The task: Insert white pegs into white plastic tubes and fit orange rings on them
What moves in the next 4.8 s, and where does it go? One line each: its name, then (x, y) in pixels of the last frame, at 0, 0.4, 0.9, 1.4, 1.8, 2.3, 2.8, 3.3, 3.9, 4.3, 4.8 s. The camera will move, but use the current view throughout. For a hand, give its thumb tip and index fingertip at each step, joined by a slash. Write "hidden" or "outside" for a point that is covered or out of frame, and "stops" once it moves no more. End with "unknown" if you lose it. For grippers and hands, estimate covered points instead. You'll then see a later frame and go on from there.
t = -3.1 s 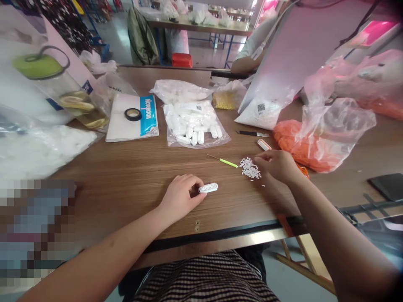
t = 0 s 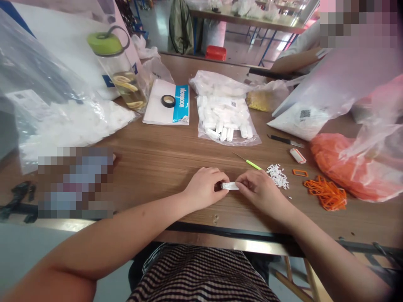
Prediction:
right hand: (237, 183)/(238, 187) (242, 188)/(236, 187) (257, 179)/(253, 180) (283, 170)/(284, 171) (282, 169)/(283, 172) (240, 182)/(241, 187) (240, 184)/(239, 188) (241, 190)/(237, 191) (283, 167)/(281, 168) (282, 165)/(278, 165) (281, 164)/(279, 168)

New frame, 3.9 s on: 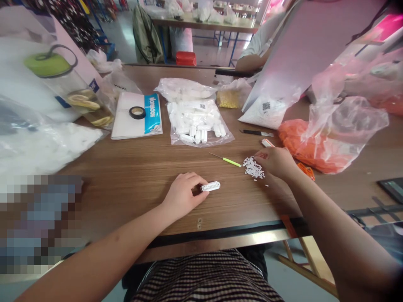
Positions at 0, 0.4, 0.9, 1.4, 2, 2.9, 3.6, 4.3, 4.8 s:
right hand: (257, 158)/(256, 159) (256, 156)/(254, 157) (255, 156)/(254, 159) (239, 163)/(238, 165) (218, 183)/(219, 187) (219, 186)/(216, 187) (241, 173)/(238, 175) (261, 167)/(261, 169) (260, 166)/(263, 169)

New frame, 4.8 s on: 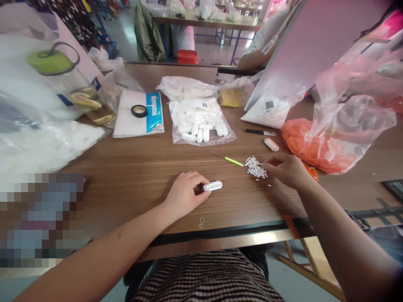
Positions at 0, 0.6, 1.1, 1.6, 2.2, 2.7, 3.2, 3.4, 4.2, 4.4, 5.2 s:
right hand: (263, 165)/(266, 169) (217, 185)/(218, 188) (217, 186)/(219, 191) (219, 190)/(216, 192) (267, 167)/(264, 168) (265, 169)/(267, 170) (222, 184)/(224, 187) (218, 184)/(220, 188) (219, 190)/(217, 192) (244, 176)/(240, 177) (270, 175)/(267, 176)

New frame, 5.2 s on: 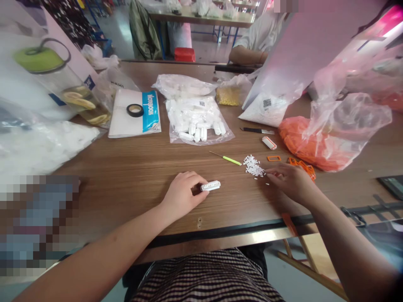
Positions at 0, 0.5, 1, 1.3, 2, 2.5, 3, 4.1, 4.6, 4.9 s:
small white peg: (267, 184) (267, 184) (267, 184) (267, 184) (267, 184) (267, 184) (266, 183) (222, 183) hidden hidden
right hand: (268, 174)/(265, 175) (266, 174)/(267, 176) (232, 181)/(233, 186) (218, 183)/(219, 188) (218, 190)/(212, 190) (272, 184)/(272, 188) (270, 185)/(269, 185) (228, 182)/(228, 187) (219, 183)/(218, 188) (221, 186)/(216, 186)

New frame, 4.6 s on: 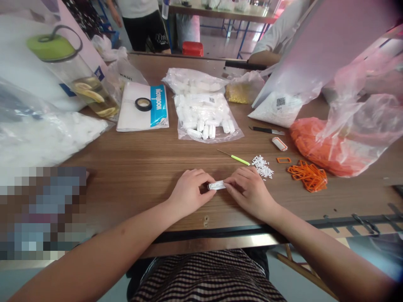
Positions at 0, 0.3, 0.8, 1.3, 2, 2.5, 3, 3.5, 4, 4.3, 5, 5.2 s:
right hand: (227, 183)/(226, 188) (230, 185)/(224, 185) (243, 181)/(238, 180) (274, 171)/(274, 175) (277, 175)/(278, 178) (232, 182)/(232, 187) (230, 185)/(227, 186) (254, 169)/(250, 170) (270, 163)/(269, 165) (270, 164)/(269, 164) (230, 184)/(230, 188) (230, 183)/(230, 187)

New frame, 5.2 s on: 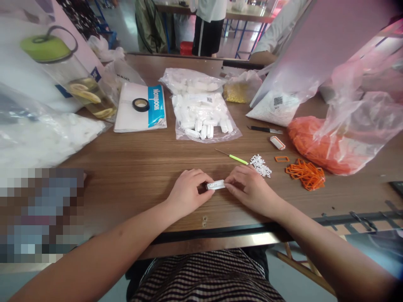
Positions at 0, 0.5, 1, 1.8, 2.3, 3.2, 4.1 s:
right hand: (228, 183)/(228, 187) (228, 188)/(224, 188) (263, 152)/(261, 155) (260, 155)/(260, 158) (235, 177)/(236, 180) (230, 188)/(224, 186) (226, 188)/(222, 185)

